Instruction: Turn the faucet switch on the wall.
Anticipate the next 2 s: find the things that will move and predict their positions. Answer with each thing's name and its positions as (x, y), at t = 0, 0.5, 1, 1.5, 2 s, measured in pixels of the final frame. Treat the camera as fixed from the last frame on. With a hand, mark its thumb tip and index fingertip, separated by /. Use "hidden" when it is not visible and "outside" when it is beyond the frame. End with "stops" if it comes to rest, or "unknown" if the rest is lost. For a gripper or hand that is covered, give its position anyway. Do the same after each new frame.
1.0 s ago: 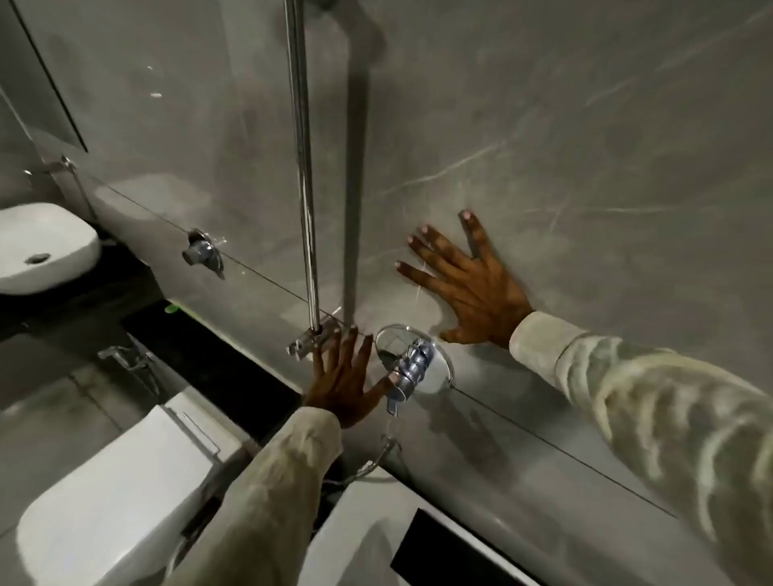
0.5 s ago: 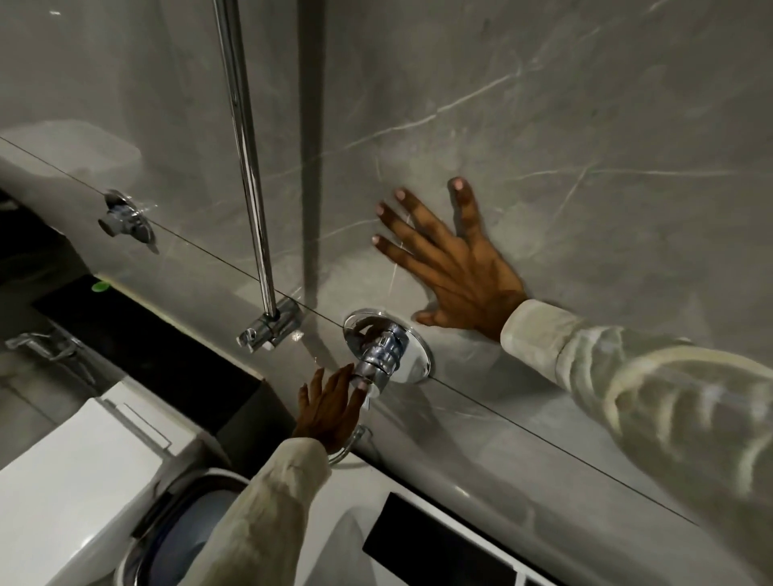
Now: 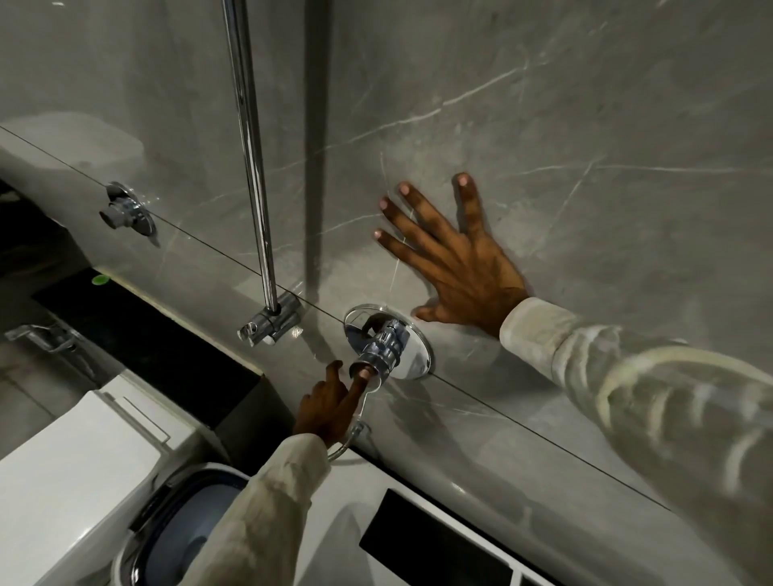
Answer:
left hand: (366, 369)/(342, 362) (384, 351)/(367, 323) (385, 344)/(382, 333) (380, 367)/(380, 345) (378, 354)/(383, 339)

